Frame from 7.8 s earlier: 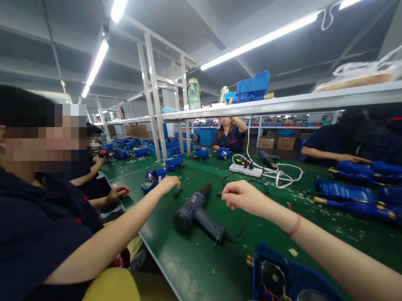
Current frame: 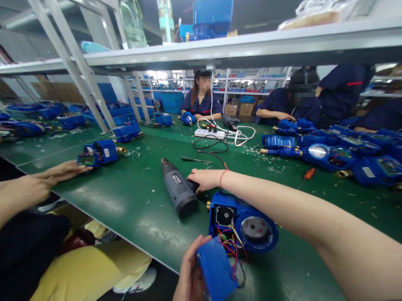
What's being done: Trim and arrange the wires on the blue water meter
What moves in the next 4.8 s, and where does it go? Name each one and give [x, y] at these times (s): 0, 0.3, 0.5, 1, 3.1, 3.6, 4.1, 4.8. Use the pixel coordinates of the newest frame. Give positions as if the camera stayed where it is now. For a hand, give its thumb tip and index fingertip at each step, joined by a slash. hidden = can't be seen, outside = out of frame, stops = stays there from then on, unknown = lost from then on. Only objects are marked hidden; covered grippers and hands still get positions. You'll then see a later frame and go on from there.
blue plastic wired module cover: [217, 268] [217, 270] [218, 272] [217, 278] hidden hidden [220, 270] [215, 259]
left hand: [203, 268]/[201, 239] [228, 296]/[200, 237] [232, 299]/[203, 242] outside/[204, 246] unknown
right hand: [198, 193]/[190, 182] [222, 220]/[217, 221] [252, 278]/[237, 271] [241, 273]/[239, 281] unknown

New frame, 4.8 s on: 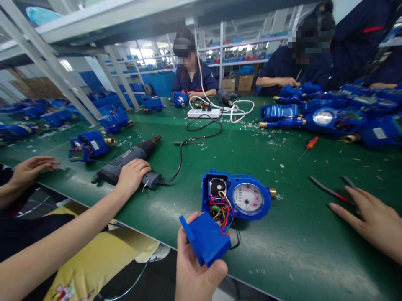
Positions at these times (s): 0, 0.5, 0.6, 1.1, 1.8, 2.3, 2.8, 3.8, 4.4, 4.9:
blue plastic wired module cover: [206, 238] [210, 243] [211, 244] [218, 251] [244, 273] [233, 258] [241, 266] [243, 266] [242, 264] [225, 252]
red-handled cutting pliers: [344, 196] [332, 202] [326, 210] [307, 223] [338, 267] [338, 278] [280, 264] [270, 259] [272, 256] [301, 226]
left hand: [221, 259]/[194, 218] [224, 263]/[197, 217] [231, 271]/[196, 218] [241, 276]/[199, 220] [250, 276]/[219, 250] [259, 290]/[216, 228] [266, 279]/[224, 235] [256, 269]/[227, 238] [264, 269]/[229, 238] [247, 289]/[214, 218]
right hand: [333, 201]/[344, 191] [329, 207]/[333, 208] [321, 210]/[326, 207] [295, 232]/[299, 197] [331, 279]/[341, 241] [338, 287]/[317, 253] [312, 298]/[275, 245] [298, 289]/[264, 245] [308, 286]/[265, 248] [304, 234]/[297, 214]

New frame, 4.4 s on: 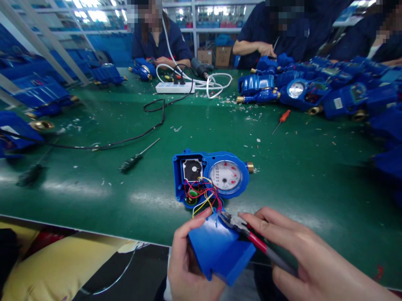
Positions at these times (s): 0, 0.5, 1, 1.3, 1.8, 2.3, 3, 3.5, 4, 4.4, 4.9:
blue plastic wired module cover: [220, 248] [200, 240] [191, 239] [190, 234] [183, 231] [177, 231] [171, 228] [187, 246] [181, 237] [173, 221] [170, 228]
red-handled cutting pliers: [250, 234] [275, 195] [286, 196] [286, 196] [286, 196] [286, 196] [286, 196] [286, 196] [286, 196] [275, 195] [301, 187]
left hand: [243, 248]/[205, 223] [224, 280]/[189, 203] [192, 299]/[177, 195] [175, 286]/[182, 201] [177, 274]/[180, 192] [173, 230]/[175, 188] [148, 228]/[166, 192] [177, 264]/[171, 198] [165, 244]/[168, 197] [164, 223]/[161, 193] [171, 264]/[163, 196]
right hand: [283, 253]/[243, 225] [277, 201]/[271, 184] [221, 210]/[202, 213] [223, 198]/[211, 213] [207, 222]/[201, 216] [220, 198]/[218, 207] [216, 216]/[207, 223] [203, 230]/[200, 234] [243, 192]/[233, 197] [289, 221]/[286, 194] [298, 206]/[277, 190]

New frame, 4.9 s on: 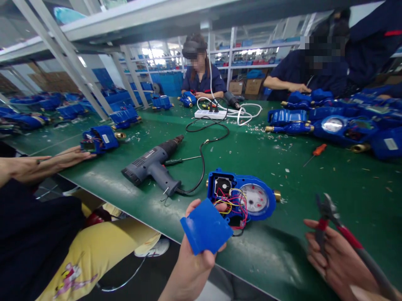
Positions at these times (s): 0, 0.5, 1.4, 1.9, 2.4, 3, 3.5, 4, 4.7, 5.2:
blue plastic wired module cover: [206, 227] [215, 230] [214, 236] [217, 235] [216, 238] [220, 238] [215, 237] stops
red-handled cutting pliers: [336, 227] [339, 252] [262, 236] [265, 237] [264, 238] [268, 232] [263, 234] [262, 237] [266, 236] [262, 239]
left hand: [210, 251]/[199, 202] [226, 249]/[203, 204] [233, 241]/[203, 208] [234, 235]/[207, 204] [236, 238]/[206, 207] [237, 238]/[211, 207] [233, 235]/[206, 206] [237, 238]/[206, 212] [234, 235]/[206, 211] [233, 234]/[204, 210]
right hand: [334, 249]/[307, 225] [308, 266]/[292, 236] [269, 244]/[249, 212] [275, 243]/[257, 217] [275, 242]/[254, 217] [281, 241]/[262, 220] [270, 252]/[243, 220] [273, 243]/[243, 223] [281, 241]/[259, 211] [272, 242]/[249, 220]

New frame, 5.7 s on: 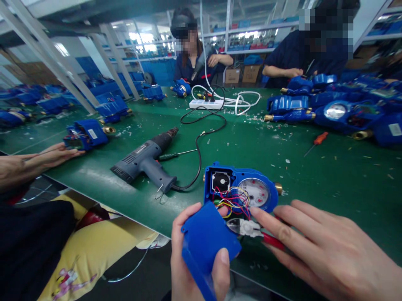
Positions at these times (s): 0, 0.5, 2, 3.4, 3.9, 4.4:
blue plastic wired module cover: [209, 244] [204, 242] [210, 245] [224, 257] [238, 257] [242, 244]
red-handled cutting pliers: [264, 233] [272, 234] [257, 234] [322, 254] [317, 255] [278, 266]
left hand: [230, 236]/[201, 207] [223, 227]/[193, 209] [233, 236]/[201, 221] [227, 260]/[219, 236] [238, 258]/[239, 239] [240, 250]/[245, 234]
right hand: [276, 241]/[254, 218] [277, 243]/[257, 212] [271, 237]/[245, 216] [327, 263]/[307, 224] [337, 272]/[309, 236] [293, 279]/[270, 240]

